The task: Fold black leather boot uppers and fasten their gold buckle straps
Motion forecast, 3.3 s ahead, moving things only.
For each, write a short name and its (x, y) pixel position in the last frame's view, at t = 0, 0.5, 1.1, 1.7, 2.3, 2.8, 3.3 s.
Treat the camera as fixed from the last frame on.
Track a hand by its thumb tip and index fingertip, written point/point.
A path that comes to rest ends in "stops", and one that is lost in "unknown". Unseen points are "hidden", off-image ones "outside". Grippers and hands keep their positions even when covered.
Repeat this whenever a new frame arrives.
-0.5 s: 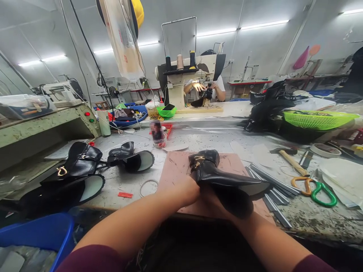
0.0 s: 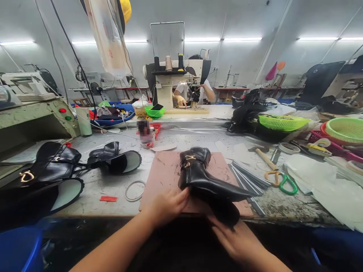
black leather boot upper with gold buckle: (205, 182) (204, 174) (197, 167) (200, 168) (178, 169) (185, 164) (194, 166)
left hand: (180, 202)/(186, 199) (186, 161)/(188, 155) (186, 152)/(189, 139) (191, 172)/(188, 159) (166, 182)/(160, 174) (195, 189)/(189, 180) (191, 190)/(192, 189)
right hand: (221, 221)/(215, 221) (209, 188)/(203, 171) (206, 187)/(200, 171) (212, 169)/(200, 157) (194, 198)/(183, 181) (199, 193)/(196, 177) (206, 190)/(205, 187)

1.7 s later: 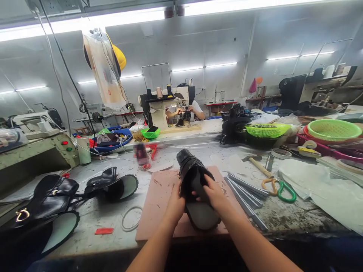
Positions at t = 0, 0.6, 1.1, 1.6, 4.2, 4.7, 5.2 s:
black leather boot upper with gold buckle: (195, 185) (174, 189) (181, 182) (190, 183) (198, 183) stops
left hand: (187, 191)/(184, 177) (164, 203)/(158, 196) (193, 208)/(186, 199) (190, 210)/(190, 208) (184, 219)/(184, 220) (200, 216)/(194, 193) (195, 237)/(191, 204)
right hand: (205, 185)/(194, 174) (193, 218)/(181, 201) (197, 213)/(193, 195) (204, 208)/(204, 206) unknown

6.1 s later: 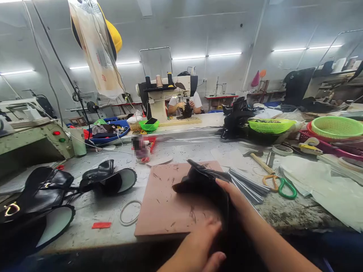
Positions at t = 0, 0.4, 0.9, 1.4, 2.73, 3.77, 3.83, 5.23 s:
black leather boot upper with gold buckle: (210, 190) (215, 192) (213, 192) (215, 190) (193, 184) (196, 186) (196, 186) (193, 183)
left hand: (205, 234)/(206, 211) (192, 203)/(191, 186) (198, 201)/(195, 192) (200, 201)/(199, 194) (187, 205)/(189, 203) (211, 248)/(208, 213) (211, 252)/(209, 214) (209, 214)/(209, 200)
right hand: (215, 182)/(206, 175) (226, 193)/(226, 199) (219, 202)/(214, 190) (223, 191)/(224, 191) (191, 198)/(184, 189) (211, 213)/(202, 196) (211, 212)/(202, 196) (219, 211)/(213, 211)

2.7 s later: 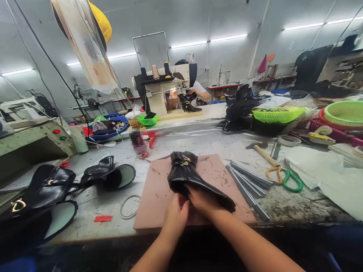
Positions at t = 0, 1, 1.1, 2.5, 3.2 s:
left hand: (184, 198)/(187, 195) (208, 239)/(206, 205) (207, 242)/(207, 206) (206, 206)/(207, 192) (207, 205)/(212, 194)
right hand: (188, 191)/(181, 183) (208, 205)/(200, 189) (208, 205)/(200, 188) (216, 203)/(211, 203) (222, 204)/(215, 205)

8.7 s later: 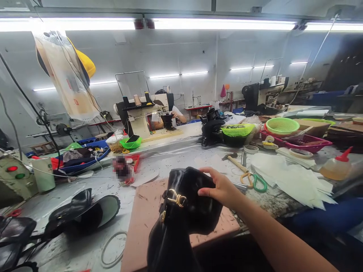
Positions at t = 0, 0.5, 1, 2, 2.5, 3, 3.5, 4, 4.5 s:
black leather boot upper with gold buckle: (180, 212) (181, 214) (185, 205) (191, 163) (193, 151) stops
black leather boot upper with gold buckle: (82, 212) (82, 212) (82, 212) (82, 212) (117, 190) (167, 238) (171, 237) (175, 243) (169, 249)
right hand: (198, 191)/(196, 174) (194, 184)/(197, 183) (196, 156)/(202, 159) unknown

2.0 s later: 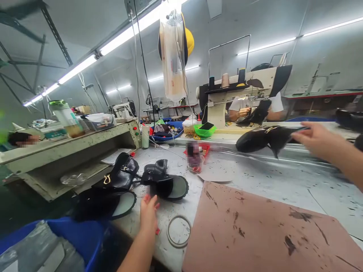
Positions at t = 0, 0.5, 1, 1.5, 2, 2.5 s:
black leather boot upper with gold buckle: (321, 187) (326, 165) stops
black leather boot upper with gold buckle: (163, 182) (200, 173) outside outside outside outside
left hand: (157, 194)/(155, 191) (177, 171)/(179, 170) (240, 268)/outside outside/(245, 264) (194, 233)/(200, 235) (208, 268)/outside

